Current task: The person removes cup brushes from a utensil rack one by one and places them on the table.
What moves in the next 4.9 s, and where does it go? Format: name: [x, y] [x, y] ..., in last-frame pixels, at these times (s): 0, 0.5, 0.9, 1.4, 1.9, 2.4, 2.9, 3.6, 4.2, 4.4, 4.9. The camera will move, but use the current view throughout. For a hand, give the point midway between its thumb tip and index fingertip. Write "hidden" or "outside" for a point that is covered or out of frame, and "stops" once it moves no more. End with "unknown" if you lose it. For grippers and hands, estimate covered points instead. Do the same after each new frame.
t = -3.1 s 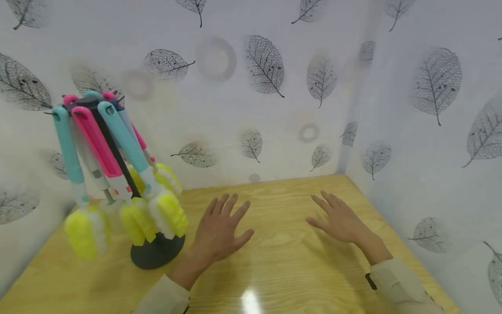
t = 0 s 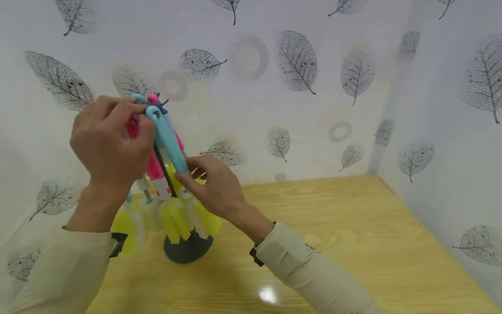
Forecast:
teal-handled yellow sponge brush: [182, 171] [224, 160] [260, 190] [259, 220] [258, 235] [265, 241] stops
lavender-handled white sponge brush: [181, 162] [181, 162] [181, 162] [181, 162] [181, 162] [181, 162] [181, 162] [181, 162] [184, 167] [191, 163] [232, 146]
right hand: [178, 171] [215, 159] [252, 177] [254, 208] [255, 227] [257, 233] [262, 226] [198, 182] [180, 175] [185, 171] [223, 158]

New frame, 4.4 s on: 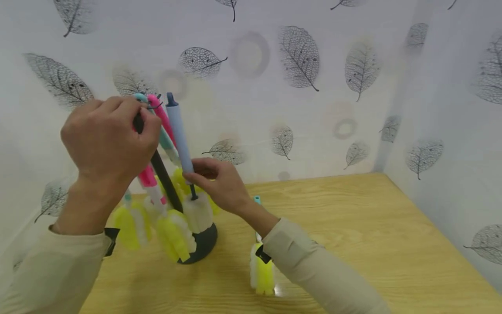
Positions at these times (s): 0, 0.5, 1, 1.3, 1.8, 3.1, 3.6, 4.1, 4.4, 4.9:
lavender-handled white sponge brush: [187, 164] [227, 147] [280, 168] [290, 201] [285, 231] [283, 238] stops
slim pink-handled yellow sponge brush: [166, 126] [166, 126] [166, 126] [166, 126] [166, 126] [166, 126] [166, 126] [166, 126] [166, 126] [171, 162]
left hand: [136, 109] [129, 111] [123, 108] [124, 107] [124, 108] [126, 104] [126, 104] [141, 112] [138, 106] [131, 102]
right hand: [185, 171] [222, 157] [275, 166] [286, 196] [282, 225] [280, 232] [286, 219] [248, 178] [209, 168] [171, 167]

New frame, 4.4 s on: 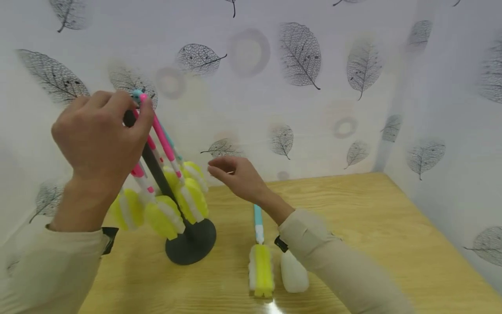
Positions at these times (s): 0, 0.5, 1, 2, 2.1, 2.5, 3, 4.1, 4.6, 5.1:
slim pink-handled yellow sponge brush: [174, 163] [167, 163] [166, 163] [290, 152] [299, 163] [314, 212] [311, 234] [320, 230] stops
teal-handled yellow sponge brush: [177, 157] [177, 157] [177, 157] [177, 157] [177, 157] [177, 157] [177, 157] [177, 157] [177, 157] [174, 167]
left hand: [133, 104] [126, 100] [123, 103] [121, 102] [122, 101] [116, 105] [119, 104] [123, 104] [128, 100] [128, 98]
right hand: [208, 168] [168, 167] [166, 167] [286, 146] [296, 155] [308, 199] [306, 224] [299, 194] [253, 183] [183, 171]

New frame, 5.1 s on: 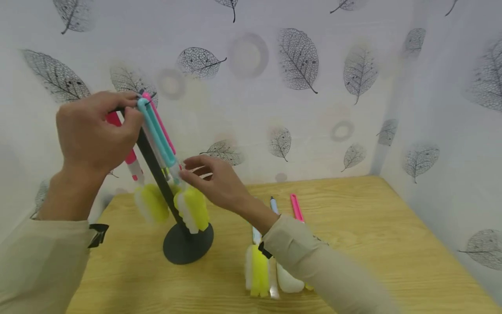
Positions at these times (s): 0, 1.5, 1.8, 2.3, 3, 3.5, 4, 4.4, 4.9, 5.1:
teal-handled yellow sponge brush: [173, 166] [299, 145] [330, 162] [341, 198] [338, 236] [331, 240] stops
left hand: [130, 99] [142, 106] [148, 103] [143, 94] [142, 101] [133, 103] stops
right hand: [182, 170] [293, 135] [325, 150] [337, 185] [333, 224] [324, 228] [323, 230] [322, 208] [241, 176] [194, 169]

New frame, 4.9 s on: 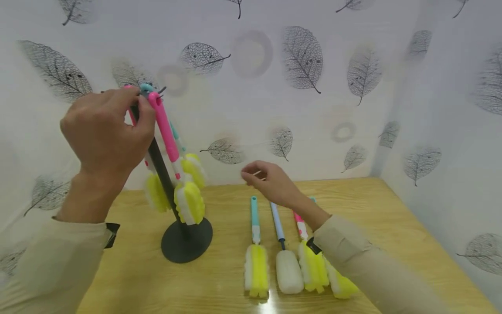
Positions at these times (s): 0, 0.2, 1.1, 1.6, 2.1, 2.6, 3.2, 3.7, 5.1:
wide pink-handled yellow sponge brush: [175, 162] [175, 162] [183, 155] [240, 139] [319, 142] [360, 194] [357, 231] [352, 237] [350, 238]
left hand: [134, 99] [137, 99] [143, 100] [154, 99] [150, 97] [149, 92] [146, 92] [145, 93] [141, 90]
right hand: [242, 175] [196, 167] [176, 157] [232, 141] [311, 139] [351, 185] [349, 223] [345, 230] [293, 184]

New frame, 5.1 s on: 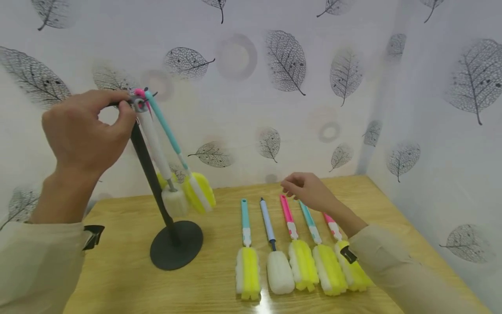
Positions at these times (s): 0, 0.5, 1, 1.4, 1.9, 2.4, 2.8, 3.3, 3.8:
white-handled white sponge brush: [160, 162] [160, 162] [157, 162] [157, 162] [157, 174] [181, 164] [257, 143] [352, 160] [367, 214]
left hand: [121, 95] [120, 99] [117, 99] [118, 99] [118, 101] [116, 104] [125, 103] stops
right hand: [281, 185] [190, 173] [160, 171] [161, 172] [161, 182] [184, 172] [256, 150] [351, 163] [364, 211]

